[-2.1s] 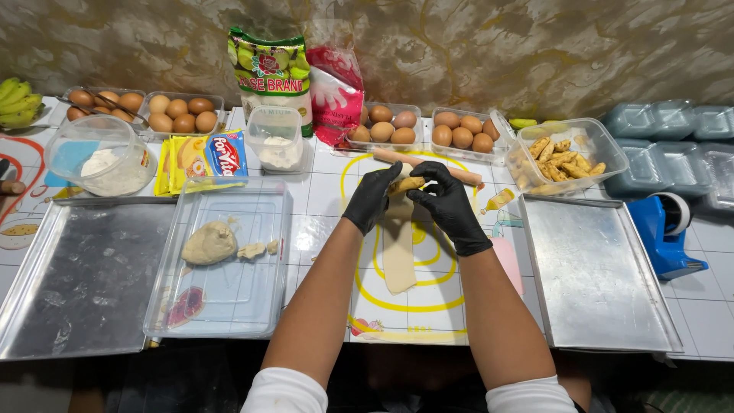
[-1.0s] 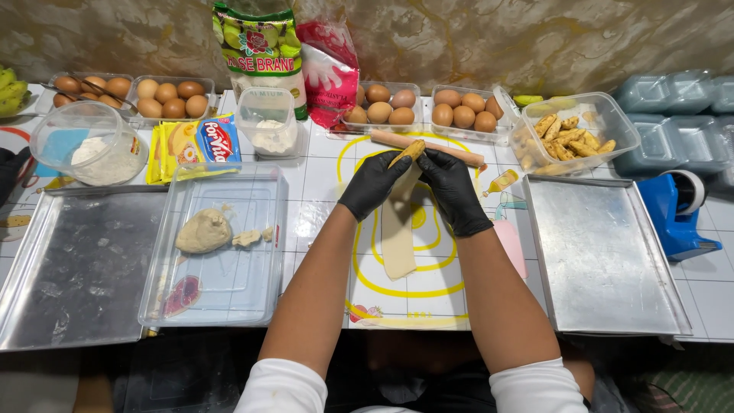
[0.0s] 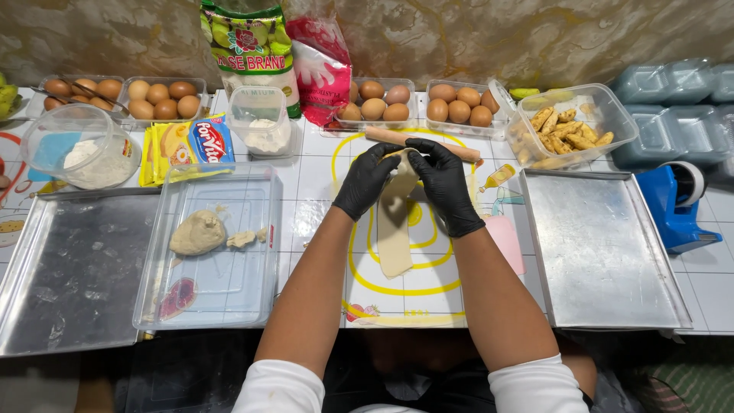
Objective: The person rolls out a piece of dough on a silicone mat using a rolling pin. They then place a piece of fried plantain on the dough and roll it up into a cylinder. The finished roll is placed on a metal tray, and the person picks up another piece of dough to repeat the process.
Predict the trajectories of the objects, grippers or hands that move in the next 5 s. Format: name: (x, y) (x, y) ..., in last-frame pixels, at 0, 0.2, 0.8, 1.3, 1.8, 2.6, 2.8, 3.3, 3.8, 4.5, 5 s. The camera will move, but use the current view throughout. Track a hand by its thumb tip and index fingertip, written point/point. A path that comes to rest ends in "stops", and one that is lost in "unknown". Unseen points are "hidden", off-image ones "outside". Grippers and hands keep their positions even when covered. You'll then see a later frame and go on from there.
golden fried plantain piece: (397, 153) hidden hidden hidden hidden (384, 167) (383, 170) (378, 165) hidden hidden hidden
left hand: (401, 156)/(402, 149) (403, 156)/(403, 152) (400, 155)/(401, 154) (399, 154)/(400, 158) (401, 152)/(397, 147) (405, 169)/(403, 150) (406, 182)/(405, 153) (400, 168)/(396, 154) (404, 164)/(399, 159) (401, 159)/(400, 167) (392, 156)/(397, 164)
right hand: (408, 153)/(408, 141) (409, 154)/(411, 144) (413, 155)/(415, 142) (397, 164)/(400, 142) (397, 175)/(400, 152) (394, 170)/(398, 157) (396, 169)/(399, 159) (393, 178)/(402, 148) (399, 171)/(398, 152) stops

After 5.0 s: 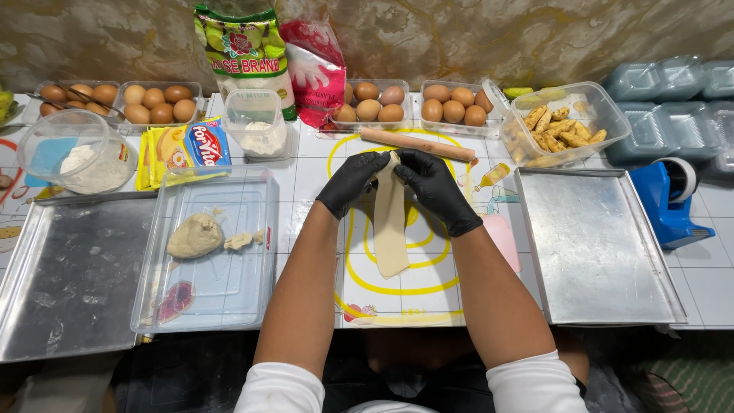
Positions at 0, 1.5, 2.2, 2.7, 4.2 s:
left hand: (387, 157)/(393, 165) (386, 146)/(389, 163) (394, 155)/(385, 144) (401, 162)/(386, 144) (393, 154)/(392, 151)
right hand: (394, 167)/(394, 152) (394, 166)/(397, 162) (390, 164)/(392, 145) (389, 167)/(389, 151) (378, 184)/(378, 189)

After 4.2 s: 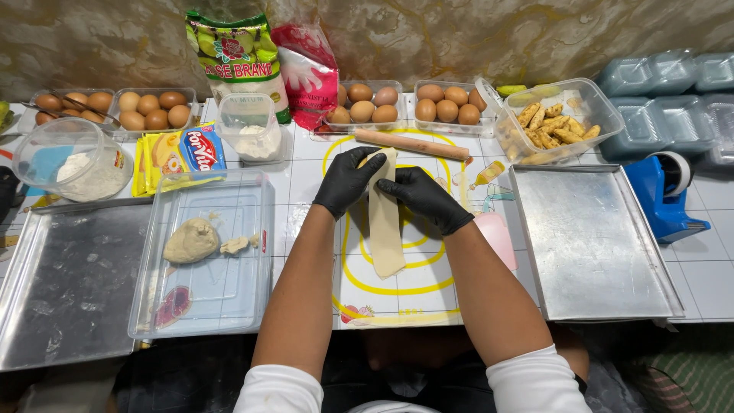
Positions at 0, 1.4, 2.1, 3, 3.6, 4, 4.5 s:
pale flat dough strip: (384, 213) (388, 214) (386, 214) (384, 214) (383, 207) (380, 194) (382, 185)
right hand: (371, 184)/(371, 189) (372, 173)/(374, 185) (371, 182)/(375, 191) (376, 179)/(380, 156) (384, 173)/(391, 149) (389, 163)/(394, 151) (383, 164)/(389, 146)

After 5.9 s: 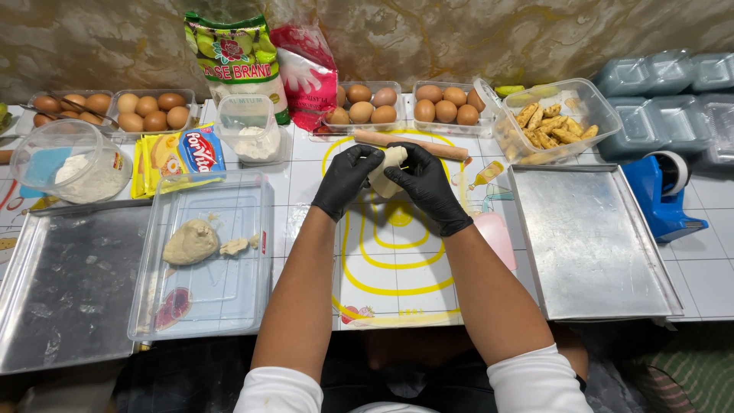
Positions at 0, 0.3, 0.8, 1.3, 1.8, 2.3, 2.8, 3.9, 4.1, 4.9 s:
left hand: (384, 154)/(382, 154) (386, 155)/(383, 157) (385, 158)/(381, 143) (389, 162)/(380, 142) (389, 159)/(374, 143) (379, 151)/(363, 140) (379, 151)/(371, 139) (387, 155)/(382, 143) stops
right hand: (382, 169)/(388, 149) (385, 165)/(389, 153) (382, 162)/(389, 146) (392, 162)/(393, 155) (401, 154)/(401, 154) (401, 154)/(401, 155) (400, 155)/(401, 156) (394, 157)/(394, 157) (393, 159)/(394, 158) (388, 163)/(390, 160)

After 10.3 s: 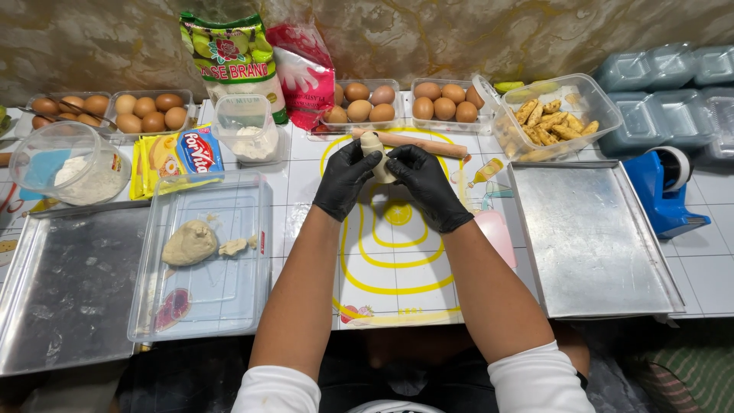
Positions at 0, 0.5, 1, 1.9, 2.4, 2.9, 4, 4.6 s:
pale flat dough strip: (377, 157) (378, 155) (378, 154) (372, 153) (358, 165) (356, 159) (382, 165) (384, 166)
left hand: (383, 152)/(379, 138) (379, 145)/(377, 135) (379, 147)/(380, 137) (379, 149)/(381, 136) (372, 140)/(374, 158) (367, 136)/(368, 141) (393, 165)/(370, 121) (403, 175)/(389, 147)
right hand: (385, 162)/(386, 155) (385, 160)/(386, 154) (383, 161)/(383, 151) (388, 159)/(389, 155) (394, 156)/(390, 153) (393, 157)/(388, 153) (394, 154)/(384, 137) (381, 167)/(379, 143)

